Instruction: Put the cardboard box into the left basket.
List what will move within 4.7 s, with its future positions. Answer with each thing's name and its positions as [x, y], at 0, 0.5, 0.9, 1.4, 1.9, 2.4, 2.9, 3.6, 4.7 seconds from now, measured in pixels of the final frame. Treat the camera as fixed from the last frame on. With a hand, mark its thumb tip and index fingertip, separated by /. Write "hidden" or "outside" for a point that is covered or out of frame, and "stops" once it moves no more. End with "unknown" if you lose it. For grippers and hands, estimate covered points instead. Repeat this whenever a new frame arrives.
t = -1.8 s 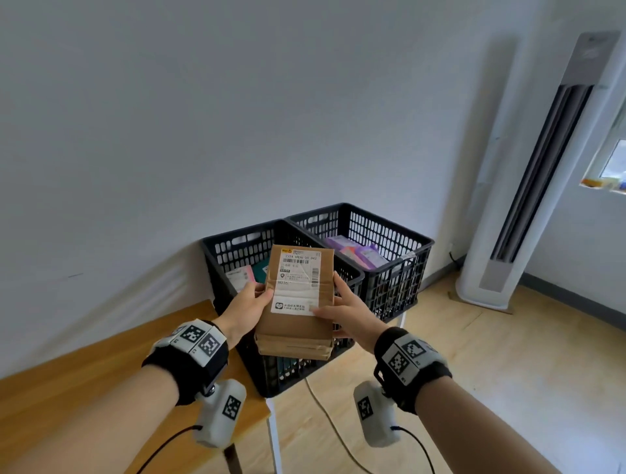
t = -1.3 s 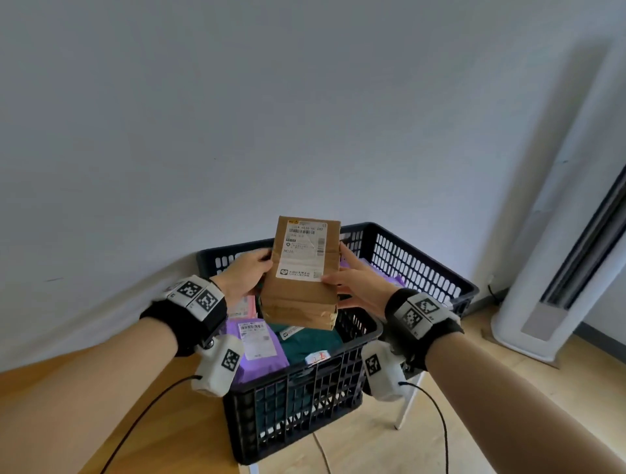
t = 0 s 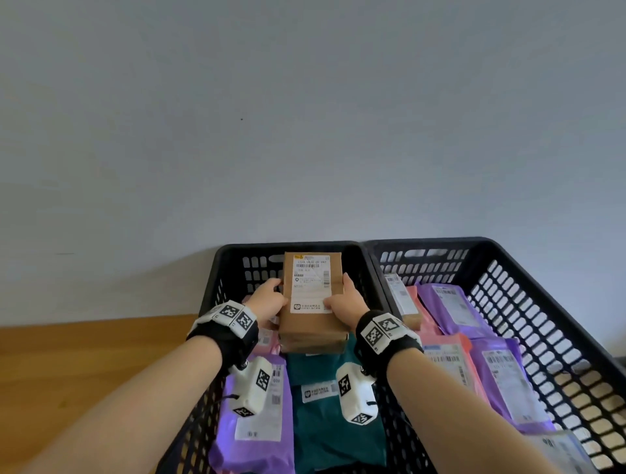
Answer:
brown cardboard box with label: [313, 300] [325, 308] [335, 305] [334, 309] [334, 308] [334, 309] [332, 312] [332, 312] hidden
left hand: [284, 300]/[284, 280] [309, 309]/[301, 291] [322, 306]/[312, 283] [322, 309]/[321, 288] [323, 308]/[326, 291] [326, 314]/[329, 295] [314, 291]/[313, 272] [7, 416]/[18, 370] outside
right hand: [327, 302]/[347, 272] [333, 307]/[345, 282] [330, 303]/[341, 281] [326, 306]/[337, 285] [328, 308]/[337, 289] [329, 317]/[338, 301] [325, 303]/[337, 280] [64, 373]/[96, 311] outside

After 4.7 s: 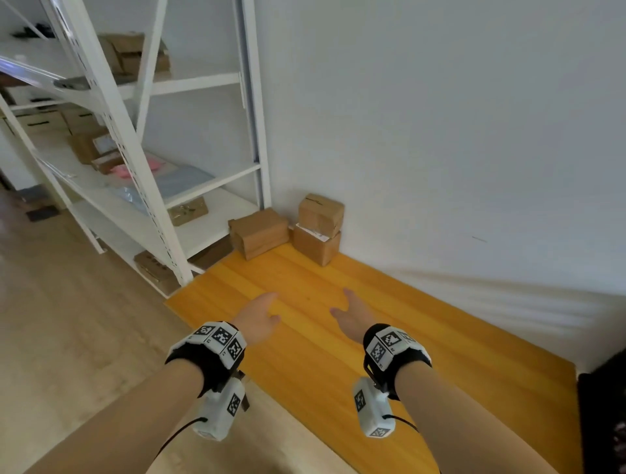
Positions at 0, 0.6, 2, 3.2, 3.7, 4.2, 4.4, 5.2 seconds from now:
brown cardboard box with label: [259, 233] [259, 233] [264, 224] [284, 230] [322, 262] [347, 253] [359, 255] [384, 192]
left hand: [281, 313]/[279, 289] [243, 261]/[235, 252] [240, 217]/[239, 232] [256, 226]/[263, 226] [294, 233]/[307, 245] [318, 221]/[331, 231] [332, 253]/[344, 228] [355, 191]/[363, 164]
right hand: [332, 306]/[345, 285] [274, 270]/[286, 262] [266, 231]/[281, 229] [295, 247]/[311, 239] [358, 282]/[350, 277] [358, 275]/[377, 262] [374, 265]/[386, 262] [399, 221]/[422, 192]

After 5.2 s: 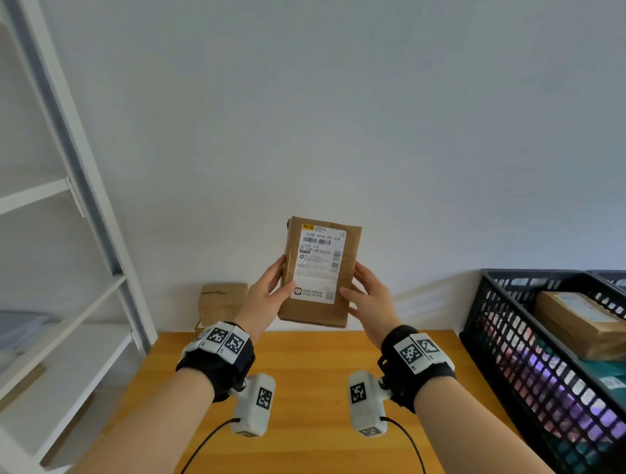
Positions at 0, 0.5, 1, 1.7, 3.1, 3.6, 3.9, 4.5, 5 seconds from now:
brown cardboard box with label: [320, 272] [309, 240] [335, 257] [480, 363] outside outside [602, 293] [566, 309] [550, 312]
left hand: [296, 280]/[289, 252] [281, 251]/[275, 220] [307, 264]/[305, 233] [443, 353]/[445, 322] outside [615, 282]/[597, 271] [589, 289]/[565, 280] [556, 310]/[530, 301] [550, 323]/[515, 295]
right hand: [343, 292]/[347, 260] [331, 265]/[342, 227] [358, 284]/[372, 250] [492, 409]/[526, 373] outside outside [616, 306]/[598, 289] [580, 317]/[570, 309] [570, 328]/[556, 303]

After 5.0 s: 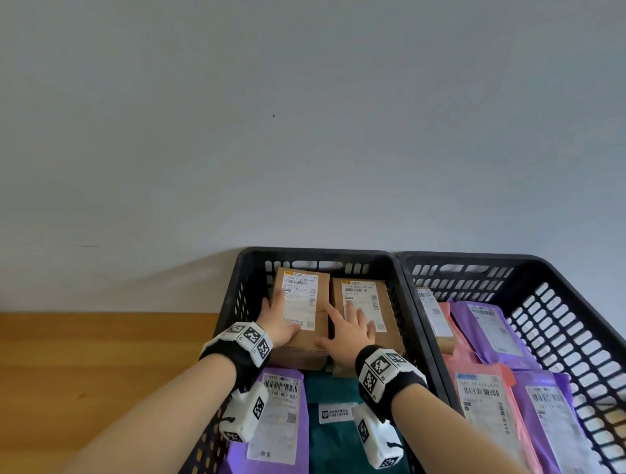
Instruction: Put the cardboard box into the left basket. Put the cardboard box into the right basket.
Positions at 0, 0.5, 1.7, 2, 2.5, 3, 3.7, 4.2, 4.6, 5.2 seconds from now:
left hand: [302, 328]/[283, 284] [313, 329]/[307, 302] [275, 293]/[261, 261] [203, 314]/[186, 275] outside outside outside outside outside outside
right hand: [317, 338]/[327, 299] [317, 333]/[335, 299] [295, 301]/[310, 266] [237, 311]/[257, 268] [64, 381]/[119, 317] outside outside outside outside outside

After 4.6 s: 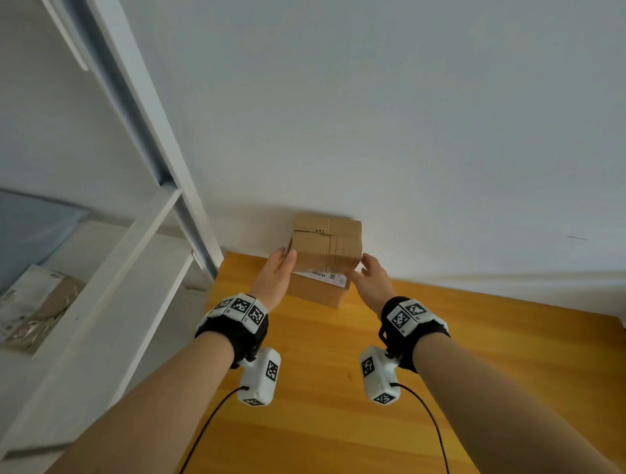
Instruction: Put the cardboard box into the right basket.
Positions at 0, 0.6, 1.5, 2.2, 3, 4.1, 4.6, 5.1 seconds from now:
small taped cardboard box: [326, 243] [331, 245] [537, 315] outside outside outside outside hidden
left hand: [294, 249]/[288, 245] [295, 242]/[303, 249] [528, 330]/[498, 324] outside outside/[619, 323] outside outside unknown
right hand: [343, 263]/[362, 251] [362, 289]/[365, 250] [576, 374]/[589, 323] outside outside outside unknown

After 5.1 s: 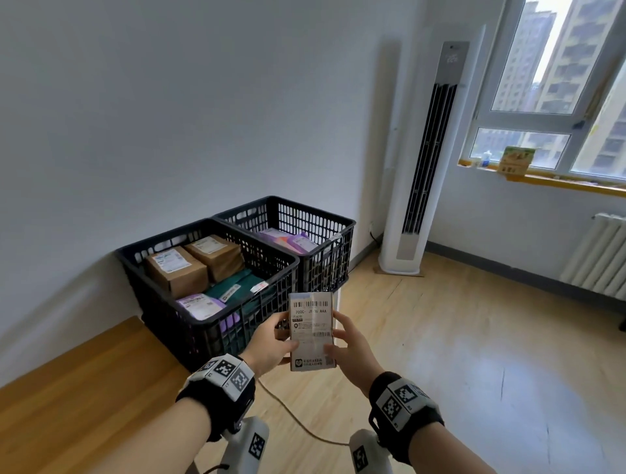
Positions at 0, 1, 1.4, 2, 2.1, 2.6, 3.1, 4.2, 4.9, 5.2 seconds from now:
small taped cardboard box: [312, 331] [332, 211] [322, 194] [290, 193] [285, 196] [264, 218] [260, 227] [258, 233] stops
left hand: [296, 343]/[293, 314] [326, 217]/[321, 208] [317, 198]/[313, 194] [285, 199]/[283, 193] [280, 202]/[277, 196] [259, 222]/[256, 217] [256, 230]/[248, 227] [259, 236]/[248, 234] [257, 222]/[246, 222] [260, 211]/[249, 209]
right hand: [328, 348]/[327, 312] [342, 216]/[338, 203] [332, 196]/[323, 187] [300, 196]/[289, 189] [295, 200]/[283, 193] [272, 221]/[262, 216] [267, 229]/[259, 227] [261, 235]/[253, 232] [263, 220]/[261, 217] [267, 208]/[263, 207]

